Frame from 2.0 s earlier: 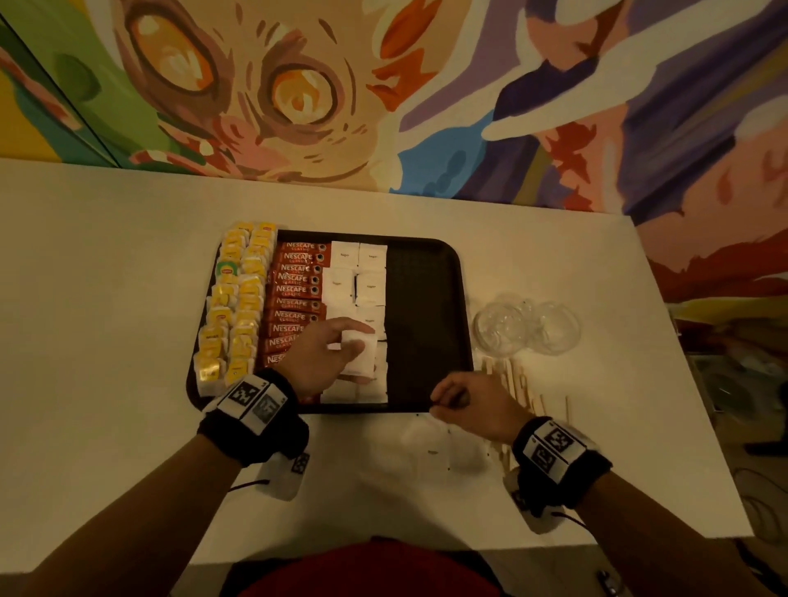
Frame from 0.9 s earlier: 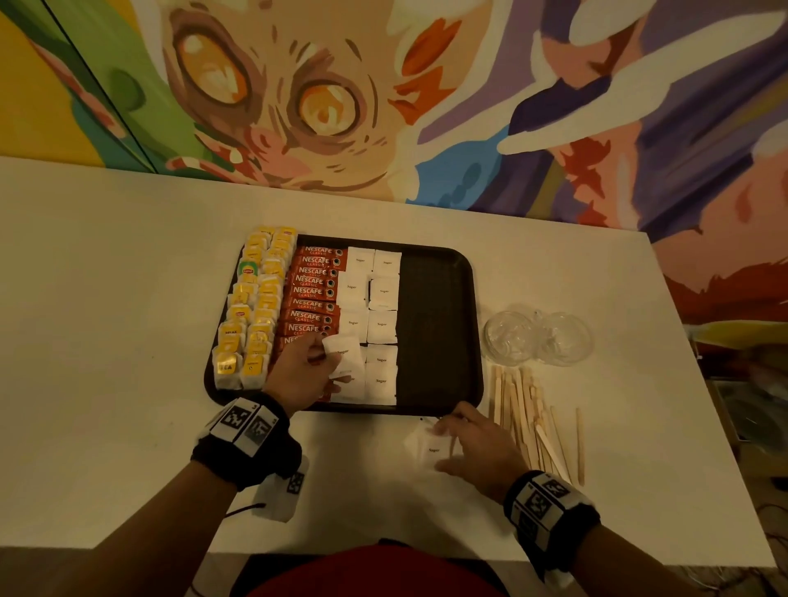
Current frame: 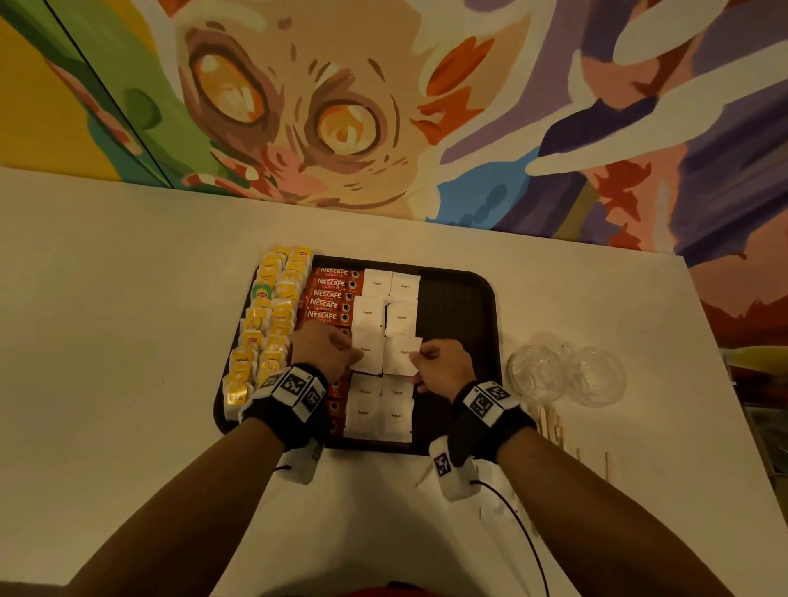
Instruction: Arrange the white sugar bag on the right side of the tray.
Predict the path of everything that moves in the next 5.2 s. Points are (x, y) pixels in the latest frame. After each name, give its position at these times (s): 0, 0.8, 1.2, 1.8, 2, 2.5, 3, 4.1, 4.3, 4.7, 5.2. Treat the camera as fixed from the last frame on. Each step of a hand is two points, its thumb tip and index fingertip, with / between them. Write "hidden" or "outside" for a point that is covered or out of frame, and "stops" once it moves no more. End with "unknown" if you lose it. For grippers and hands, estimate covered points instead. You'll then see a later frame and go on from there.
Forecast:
white sugar packet: hidden hidden hidden hidden hidden (453, 480) (438, 488) (366, 383) (365, 373) stops
white sugar packet: hidden hidden hidden hidden hidden (487, 484) (474, 500) (405, 379) (400, 377) stops
left hand: (364, 350)/(352, 344) (377, 367)/(365, 350) (384, 369)/(363, 346) (416, 396)/(408, 397) (443, 456)/(432, 452) (453, 486)/(435, 462) (434, 503)/(426, 498) (353, 368)/(348, 362) (352, 357)/(343, 355) (358, 365)/(347, 369) (350, 373)/(336, 366)
right hand: (411, 354)/(416, 348) (404, 353)/(417, 349) (406, 352)/(417, 348) (468, 395)/(469, 393) (501, 445)/(502, 442) (475, 494)/(493, 460) (473, 504)/(488, 502) (410, 380)/(419, 369) (405, 380)/(415, 369) (406, 380)/(417, 368) (414, 364)/(423, 360)

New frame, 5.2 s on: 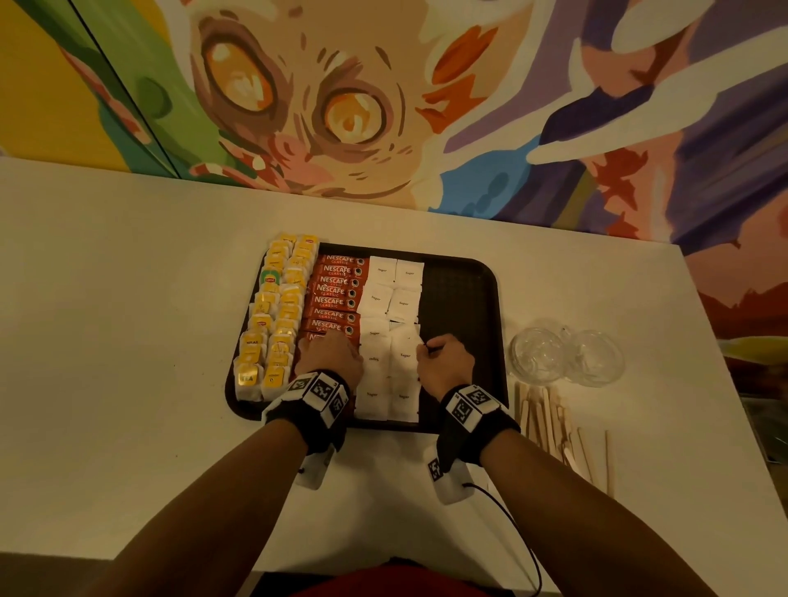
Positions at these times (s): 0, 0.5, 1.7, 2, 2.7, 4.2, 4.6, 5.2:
white sugar packet: hidden hidden hidden hidden hidden (483, 471) (450, 454) (367, 404)
white sugar packet: hidden hidden hidden hidden hidden (510, 480) (490, 464) (411, 398)
left hand: (357, 355)/(343, 349) (381, 351)/(379, 334) (391, 342)/(386, 318) (361, 308)/(351, 307) (366, 305)/(350, 311) (483, 473)/(481, 445) (441, 448)/(439, 453) (356, 390)/(351, 391)
right hand: (420, 346)/(428, 343) (434, 347)/(427, 342) (426, 336)/(426, 337) (408, 314)/(423, 309) (414, 303)/(421, 300) (499, 496)/(509, 459) (479, 466)/(484, 456) (414, 393)/(420, 377)

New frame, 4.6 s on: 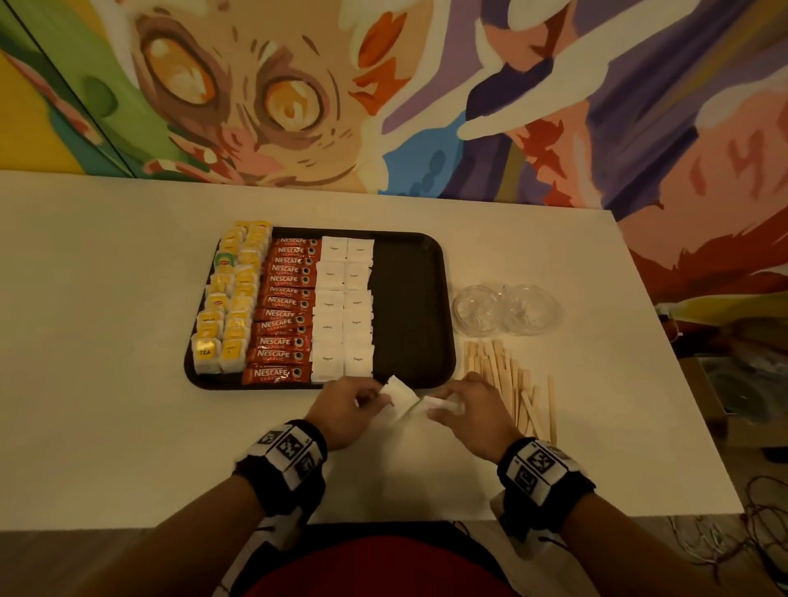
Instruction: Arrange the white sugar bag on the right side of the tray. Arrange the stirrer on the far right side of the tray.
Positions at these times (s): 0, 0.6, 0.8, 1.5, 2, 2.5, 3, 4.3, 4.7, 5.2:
white sugar packet: (398, 398) (322, 365) stops
white sugar packet: (437, 406) (361, 354) stops
bunch of wooden stirrers: hidden hidden hidden hidden hidden hidden (482, 376) (476, 375) (459, 354) (439, 315)
bunch of wooden stirrers: hidden hidden hidden hidden hidden hidden (508, 379) (538, 386) (550, 372) (478, 303)
left hand: (389, 394)/(389, 400) (311, 352)/(307, 356) (318, 354)/(310, 359) (320, 361)/(312, 364) (333, 377)/(337, 361) (433, 374)/(431, 373) (495, 394)/(480, 382) (474, 391)/(461, 370) (476, 352)/(475, 352) (462, 308)/(468, 347)
right hand: (428, 409)/(432, 401) (365, 350)/(370, 335) (367, 352)/(363, 338) (361, 352)/(372, 334) (363, 354)/(374, 340) (475, 364)/(480, 360) (498, 390)/(521, 371) (535, 373)/(529, 364) (549, 352)/(541, 338) (477, 284)/(473, 266)

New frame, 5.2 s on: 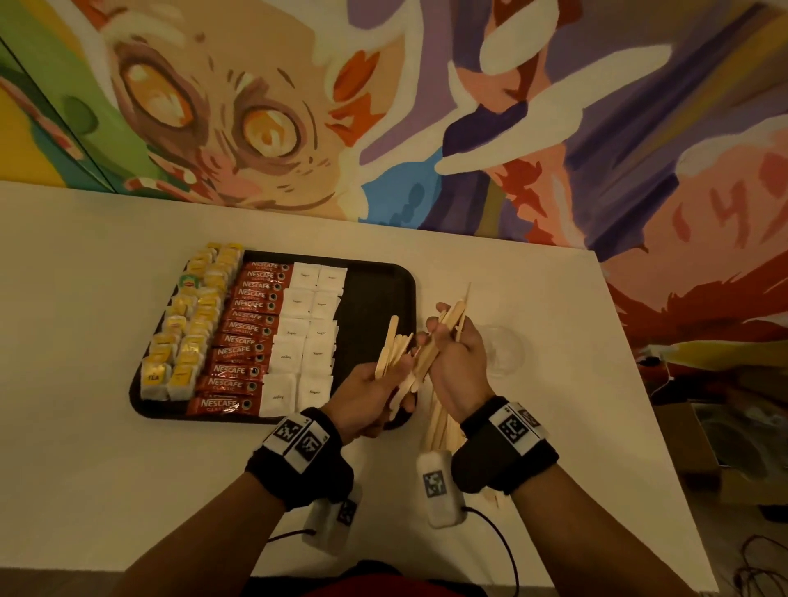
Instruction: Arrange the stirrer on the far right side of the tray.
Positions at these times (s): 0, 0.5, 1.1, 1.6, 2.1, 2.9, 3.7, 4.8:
bunch of wooden stirrers: (389, 357) (362, 349) (337, 290) (343, 285) (343, 283) (340, 293) (369, 301) (363, 296)
bunch of wooden stirrers: (435, 345) (402, 337) (384, 367) (378, 365) (376, 363) (390, 311) (384, 301) (387, 293)
left hand: (411, 351)/(418, 393) (386, 347)/(390, 375) (364, 285)/(365, 303) (369, 291)/(369, 297) (365, 295)/(363, 294) (354, 287)/(358, 293) (373, 297)/(368, 300) (365, 327)/(358, 299)
right hand: (434, 325)/(432, 305) (399, 321)/(394, 309) (372, 354)/(358, 346) (366, 357)/(351, 352) (357, 349)/(346, 343) (377, 299)/(376, 288) (392, 278)/(399, 277) (376, 300)/(391, 290)

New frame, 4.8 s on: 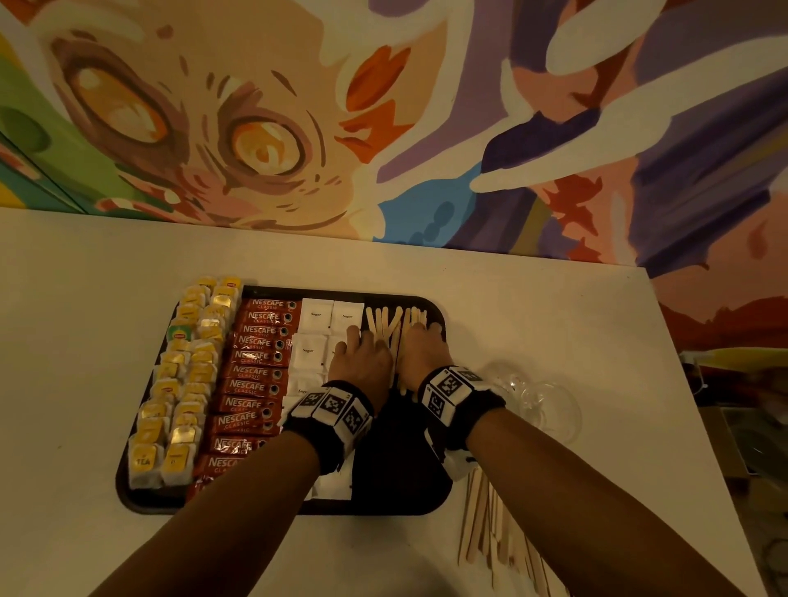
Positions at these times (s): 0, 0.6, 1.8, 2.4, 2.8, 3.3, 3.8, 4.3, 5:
left hand: (387, 382)/(378, 345) (386, 385)/(385, 346) (380, 378)/(380, 341) (379, 368)/(381, 340) (385, 378)/(385, 342) (381, 376)/(385, 342) (385, 378)/(393, 345) (376, 371)/(385, 344) (387, 368)/(389, 342)
right hand: (399, 347)/(415, 330) (391, 359)/(407, 335) (390, 380)/(393, 341) (391, 356)/(403, 337) (383, 368)/(395, 336) (381, 352)/(395, 332) (392, 349)/(408, 326) (389, 371)/(399, 334) (397, 371)/(405, 332)

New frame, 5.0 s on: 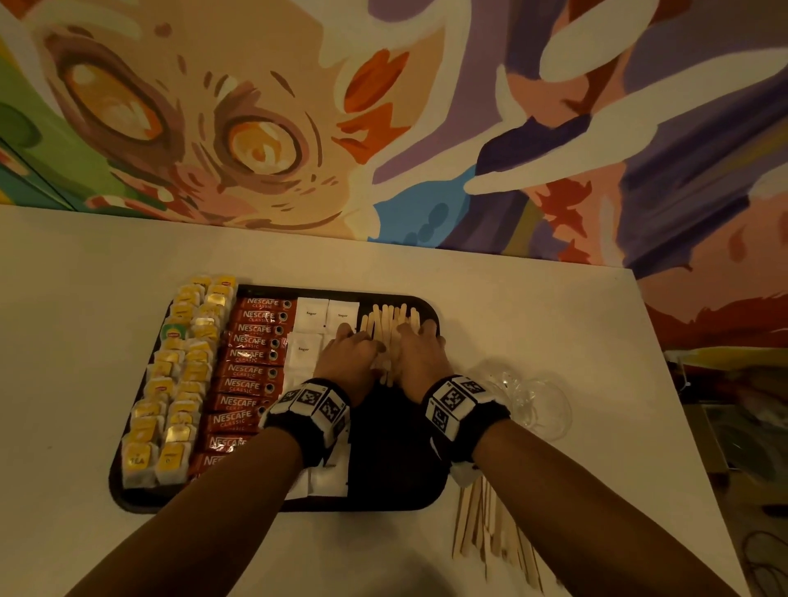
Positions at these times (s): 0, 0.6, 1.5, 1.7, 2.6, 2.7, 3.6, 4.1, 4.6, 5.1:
bunch of wooden stirrers: hidden (483, 517) (484, 485) (489, 484) (491, 482) (494, 479) (504, 503) (508, 481) (515, 478) (512, 505)
bunch of wooden stirrers: hidden (526, 540) (518, 493) (528, 494) (573, 499) (573, 496) (540, 491) (544, 490) (550, 490) (557, 499)
left hand: (382, 366)/(383, 341) (478, 504)/(475, 483) (490, 515)/(460, 466) (478, 513)/(461, 463) (464, 507)/(449, 472) (467, 517)/(449, 473) (506, 503)/(496, 514) (491, 493)/(486, 462) (495, 500)/(488, 469) (496, 510)/(490, 496)
right hand: (392, 369)/(400, 330) (555, 461)/(560, 467) (512, 508)/(528, 489) (522, 505)/(525, 502) (576, 482)/(569, 475) (581, 474)/(565, 471) (502, 515)/(535, 493) (519, 510)/(541, 497) (536, 513)/(550, 499) (543, 512)/(544, 530)

